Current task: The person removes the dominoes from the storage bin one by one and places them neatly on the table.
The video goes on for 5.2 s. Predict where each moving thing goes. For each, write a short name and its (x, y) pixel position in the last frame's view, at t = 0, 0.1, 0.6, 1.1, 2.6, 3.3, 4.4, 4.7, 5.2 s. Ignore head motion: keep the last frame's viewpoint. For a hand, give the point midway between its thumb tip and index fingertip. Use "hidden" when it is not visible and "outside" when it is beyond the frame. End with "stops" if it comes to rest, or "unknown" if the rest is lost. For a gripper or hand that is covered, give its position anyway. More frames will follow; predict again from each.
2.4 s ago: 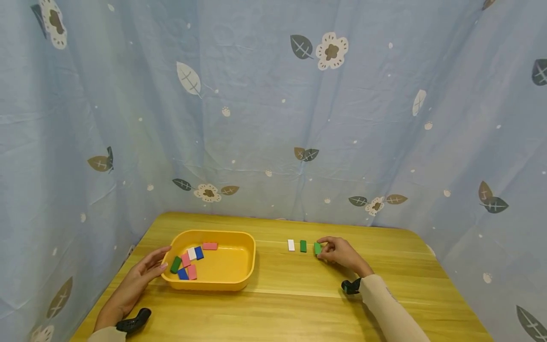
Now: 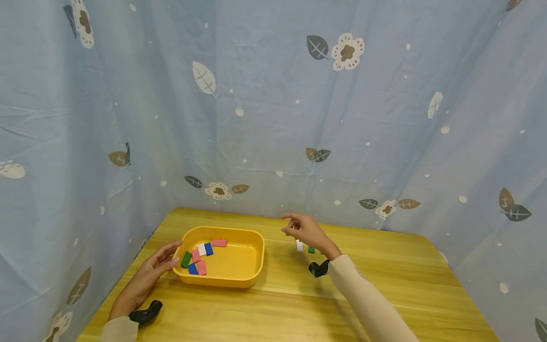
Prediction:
right hand: (277, 225) (273, 225) (248, 229) (235, 234) (220, 251) (219, 255) (213, 253) (214, 253) (218, 241)

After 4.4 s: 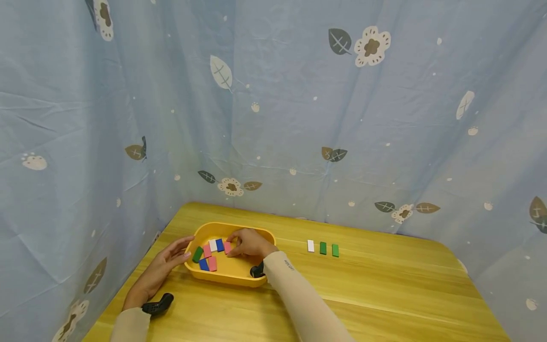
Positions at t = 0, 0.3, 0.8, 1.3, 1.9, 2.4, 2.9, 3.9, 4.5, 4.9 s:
pink domino: (228, 248) (229, 248) (233, 236) (252, 232) (286, 234) (312, 238) (337, 245) (352, 253) stops
right hand: (224, 250) (225, 249) (230, 238) (247, 233) (281, 235) (307, 238) (332, 246) (348, 253) (346, 253) (345, 249)

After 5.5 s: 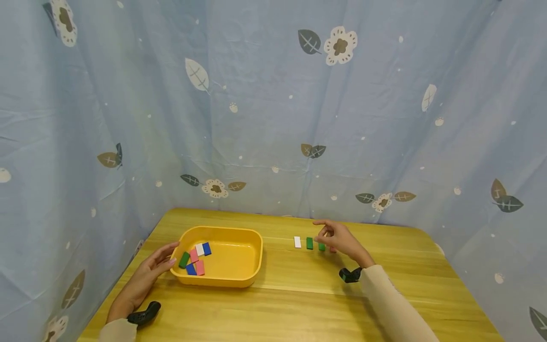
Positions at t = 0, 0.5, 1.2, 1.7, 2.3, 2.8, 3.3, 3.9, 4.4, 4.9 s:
pink domino: (199, 268) (199, 268) (199, 268) (199, 268) (199, 268) (199, 268) (199, 269) (200, 267) (201, 263) (207, 255)
right hand: (311, 231) (287, 229) (244, 237) (218, 246) (202, 257) (191, 270) (196, 271) (197, 267) (197, 267) (205, 258)

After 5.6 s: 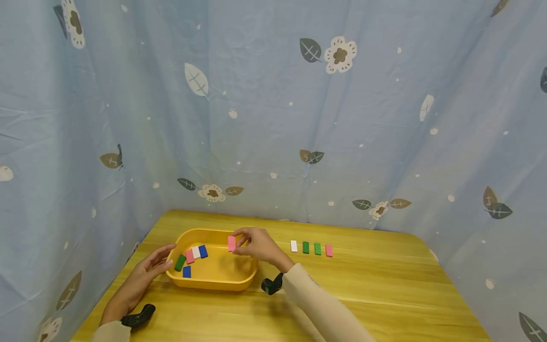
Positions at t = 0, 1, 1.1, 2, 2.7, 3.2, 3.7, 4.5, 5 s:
pink domino: (232, 243) (288, 234) (296, 234) (338, 245) (340, 250) stops
right hand: (228, 246) (285, 236) (292, 236) (335, 245) (339, 250) (339, 250) (329, 241) (284, 234) (256, 238)

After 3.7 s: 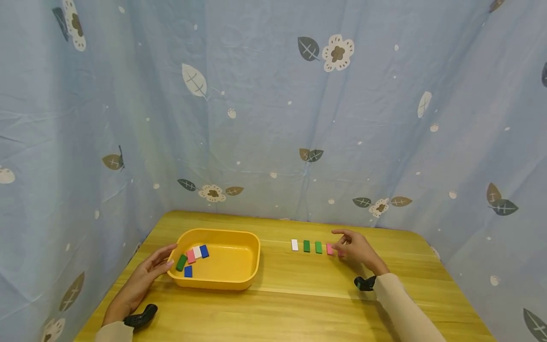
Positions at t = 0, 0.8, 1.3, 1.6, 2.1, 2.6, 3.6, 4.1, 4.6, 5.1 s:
right hand: (330, 240) (284, 233) (256, 237) (239, 241) (212, 252) (203, 254) (203, 248) (201, 254) stops

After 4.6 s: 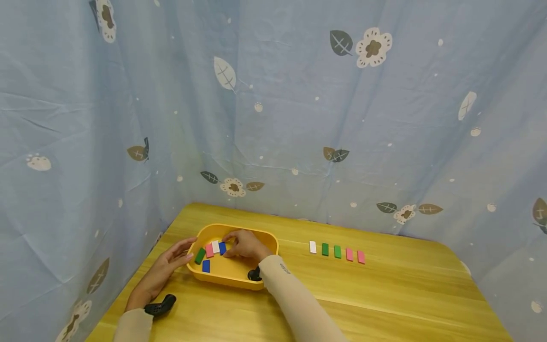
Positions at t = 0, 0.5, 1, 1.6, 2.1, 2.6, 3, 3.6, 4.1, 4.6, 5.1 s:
blue domino: (222, 248) (224, 248) (231, 235) (259, 230) (293, 234) (311, 248) (318, 259) (316, 265) (314, 265) stops
right hand: (220, 250) (222, 249) (228, 238) (256, 231) (289, 235) (308, 249) (315, 260) (314, 267) (312, 268) (310, 262) (295, 246)

